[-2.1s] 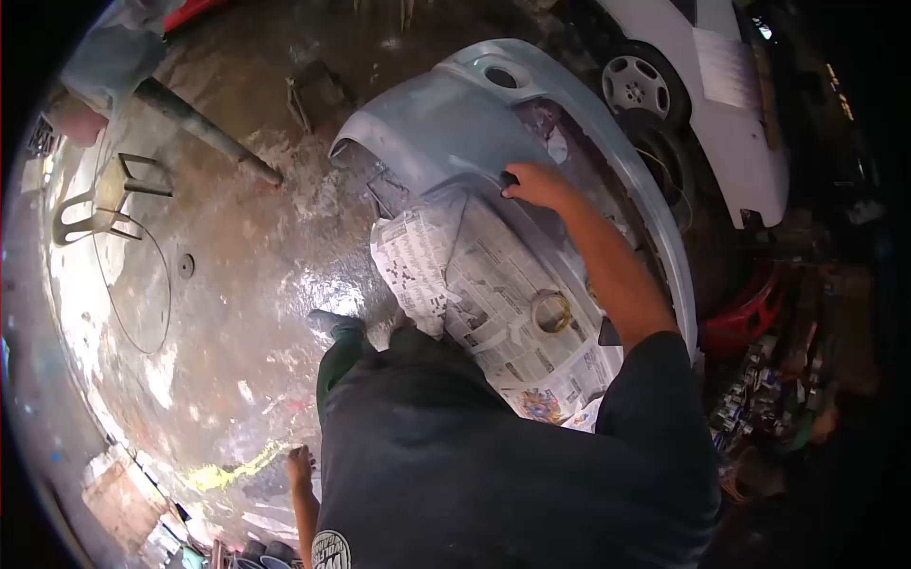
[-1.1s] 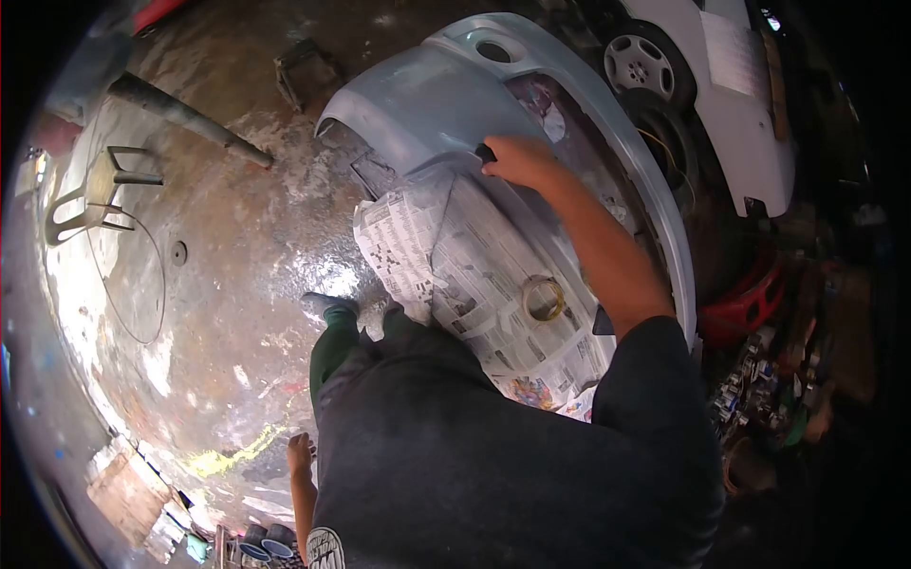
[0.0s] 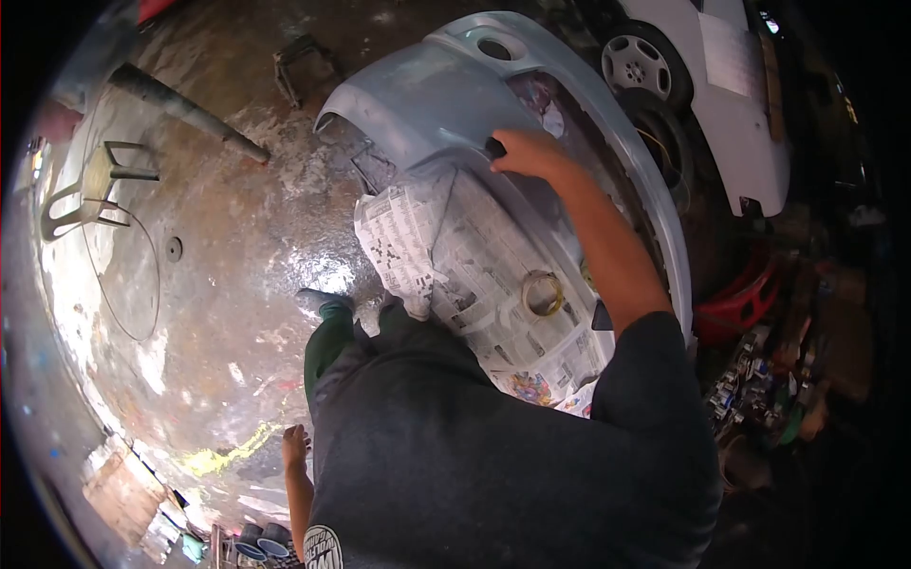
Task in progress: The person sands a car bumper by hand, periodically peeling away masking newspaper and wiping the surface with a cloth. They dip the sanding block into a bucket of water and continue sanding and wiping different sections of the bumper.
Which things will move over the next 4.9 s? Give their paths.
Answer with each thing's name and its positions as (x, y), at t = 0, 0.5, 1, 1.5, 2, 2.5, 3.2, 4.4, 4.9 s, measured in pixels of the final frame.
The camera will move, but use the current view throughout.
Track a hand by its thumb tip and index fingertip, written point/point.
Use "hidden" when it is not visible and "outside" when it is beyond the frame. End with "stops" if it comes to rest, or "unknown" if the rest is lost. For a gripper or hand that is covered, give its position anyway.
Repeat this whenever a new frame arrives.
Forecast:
dark folded sandpaper: (494, 147) (519, 149) (542, 338) (413, 354) (435, 253) (415, 148) (516, 176) stops
left hand: (302, 422)/(301, 423) (291, 347)/(283, 341) (527, 171)/(536, 133) (502, 176)/(561, 166) (438, 167)/(473, 143) (456, 125)/(457, 137) (500, 179)/(523, 174) stops
right hand: (495, 170)/(502, 149) (518, 170)/(528, 152) (526, 337)/(539, 338) (398, 339)/(407, 356) (456, 249)/(455, 246) (384, 205)/(388, 208) (251, 313)/(247, 315) (263, 310)/(261, 314) (270, 307)/(267, 312)

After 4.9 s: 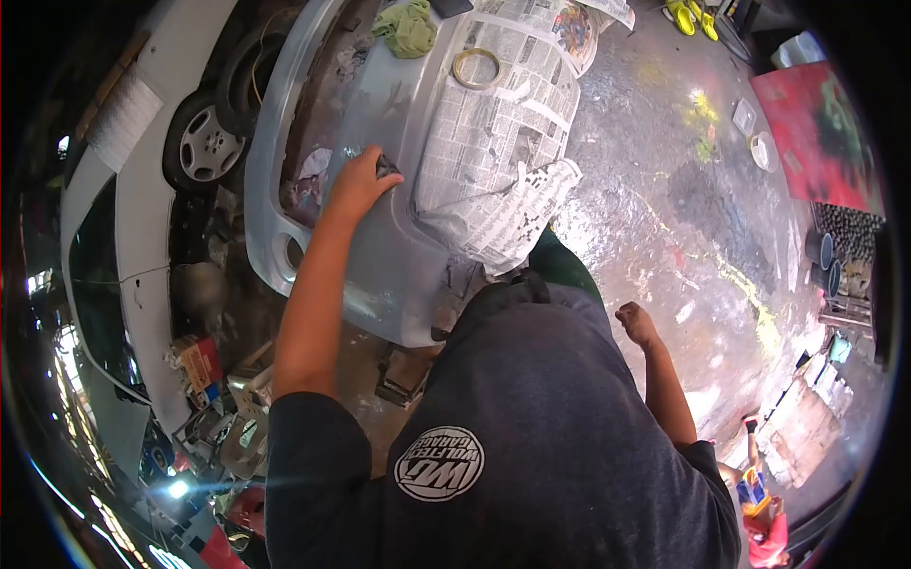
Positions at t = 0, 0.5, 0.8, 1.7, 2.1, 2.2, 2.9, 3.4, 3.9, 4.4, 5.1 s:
dark folded sandpaper: (386, 166) (378, 171) (378, 170) hidden hidden hidden (384, 217) (382, 204) (375, 201) (381, 231) (468, 243)
left hand: (402, 179)/(378, 160) (399, 181)/(373, 162) (399, 181)/(370, 162) (391, 229)/(394, 175) (403, 260)/(400, 217) (411, 266)/(405, 220) (405, 224)/(379, 205) (400, 211)/(375, 190) (398, 211)/(370, 187) (404, 225)/(377, 223) (434, 256)/(442, 227)
right hand: (616, 312)/(621, 312) (621, 311)/(627, 311) (619, 308)/(624, 308) (614, 315)/(617, 315) (613, 324)/(616, 324) (613, 322)/(616, 321) (618, 320)/(622, 320) (620, 321)/(622, 323) (616, 321)/(620, 322) (574, 285)/(573, 277) (459, 260)/(454, 229)

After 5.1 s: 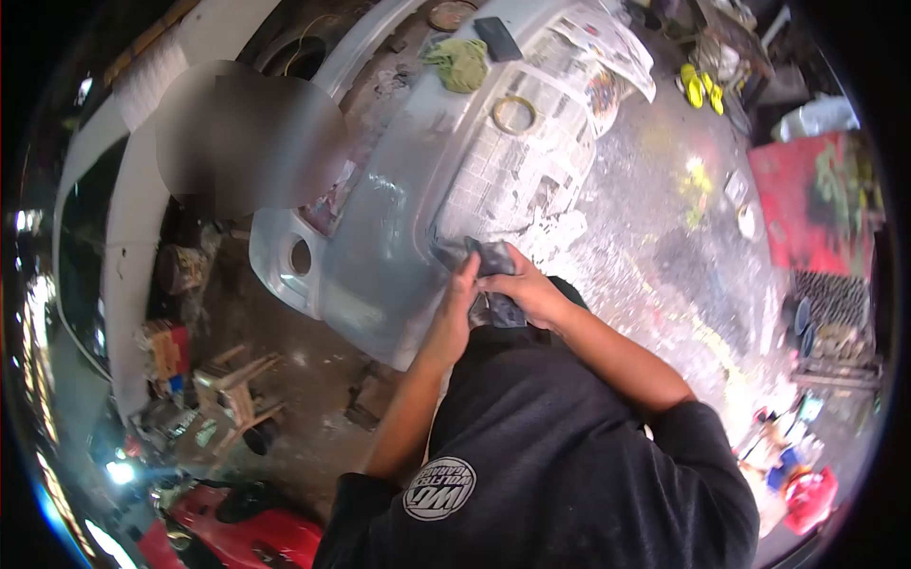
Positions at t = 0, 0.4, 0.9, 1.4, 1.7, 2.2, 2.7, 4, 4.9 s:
dark folded sandpaper: (491, 270) (512, 200) (533, 167) (622, 245) (661, 288) (641, 235) (421, 208) (430, 190) (420, 237)
left hand: (462, 277)/(468, 253) (503, 228)/(502, 238) (547, 194)/(523, 189) (651, 266)/(630, 274) (668, 309)/(670, 307) (649, 250)/(641, 247) (441, 278)/(420, 308) (436, 286)/(419, 290) (436, 287)/(416, 290)
right hand: (483, 285)/(478, 257) (516, 190)/(504, 184) (533, 160)/(516, 167) (612, 255)/(599, 261) (670, 284)/(649, 285) (657, 238)/(636, 240) (429, 210)/(417, 200) (437, 196)/(425, 186) (424, 240)/(411, 236)

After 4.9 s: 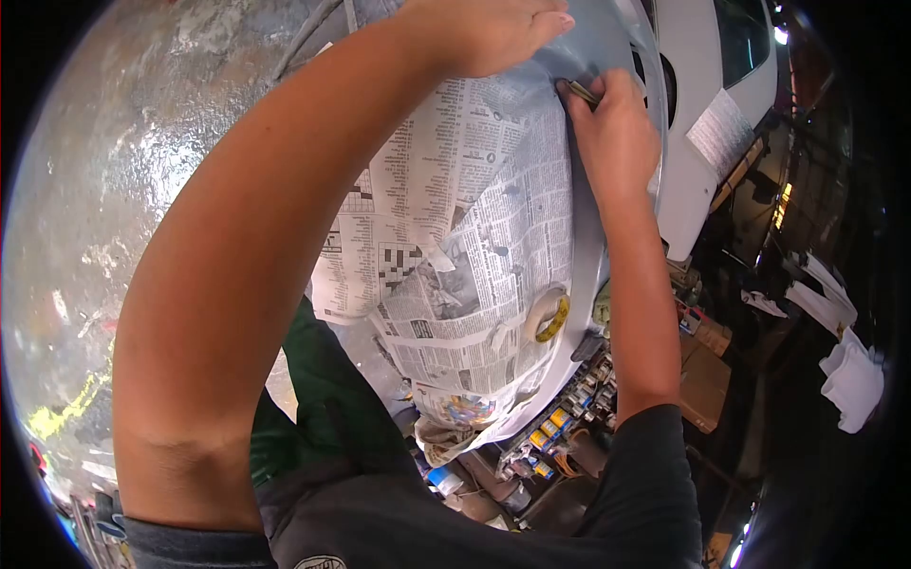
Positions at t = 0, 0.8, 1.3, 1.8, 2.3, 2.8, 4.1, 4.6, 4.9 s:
dark folded sandpaper: (582, 94) (581, 72) (552, 62) (517, 53) (574, 70) (569, 65) (607, 145) (594, 74) (599, 87)
left hand: (558, 25)/(548, 3) (482, 1)/outside unknown
right hand: (568, 90)/(602, 92) (569, 68)/(591, 60) unknown

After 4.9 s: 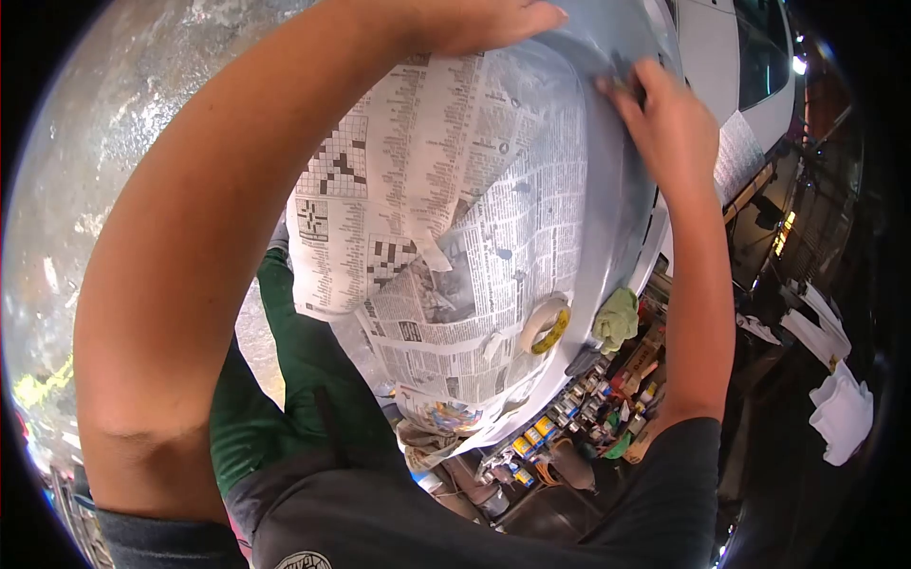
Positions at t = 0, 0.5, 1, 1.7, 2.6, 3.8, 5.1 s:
dark folded sandpaper: (626, 87) (622, 176) (619, 169) (635, 166) (619, 67) (518, 393) hidden
green cloth: (616, 319) (616, 319) (616, 319) (616, 319) (616, 319) (616, 319) (646, 43)
left hand: (552, 12)/outside (549, 12)/outside (545, 11)/outside (540, 8)/outside (548, 26)/outside outside unknown
right hand: (604, 87)/(641, 88) (597, 162)/(631, 174) (596, 158)/(629, 172) (606, 155)/(637, 169) (600, 69)/(639, 68) (551, 346)/(529, 360) (690, 28)/(671, 40)

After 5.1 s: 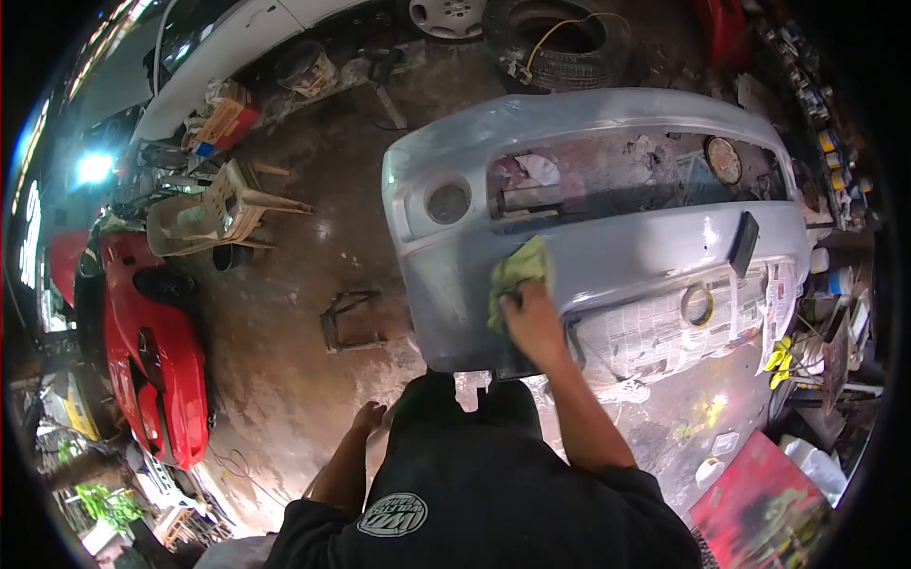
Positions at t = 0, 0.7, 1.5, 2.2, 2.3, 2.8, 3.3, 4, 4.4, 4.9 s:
dark folded sandpaper: hidden (453, 331) (403, 383) (337, 258) (330, 267) (293, 296) (293, 303) (253, 274) (285, 234) hidden
green cloth: (518, 277) (490, 282) (468, 346) (352, 252) (329, 282) (279, 322) (257, 327) (310, 304) (522, 280) (509, 259)
left hand: (386, 410)/(381, 402) (345, 272)/(344, 262) (447, 354)/(472, 342) (352, 253)/(366, 268) (327, 282)/(338, 292) (282, 339)/(300, 337) (255, 336)/(268, 341) (315, 308)/(327, 316) (482, 298)/(515, 326) (446, 183)/(474, 195)
right hand: (506, 298)/(518, 294) (469, 296)/(487, 292) (418, 369)/(423, 364) (358, 258)/(373, 255) (361, 273)/(372, 270) (319, 311)/(329, 311) (307, 315)/(313, 317) (252, 271)/(253, 276) (286, 230)/(286, 234) (351, 251)/(347, 262)

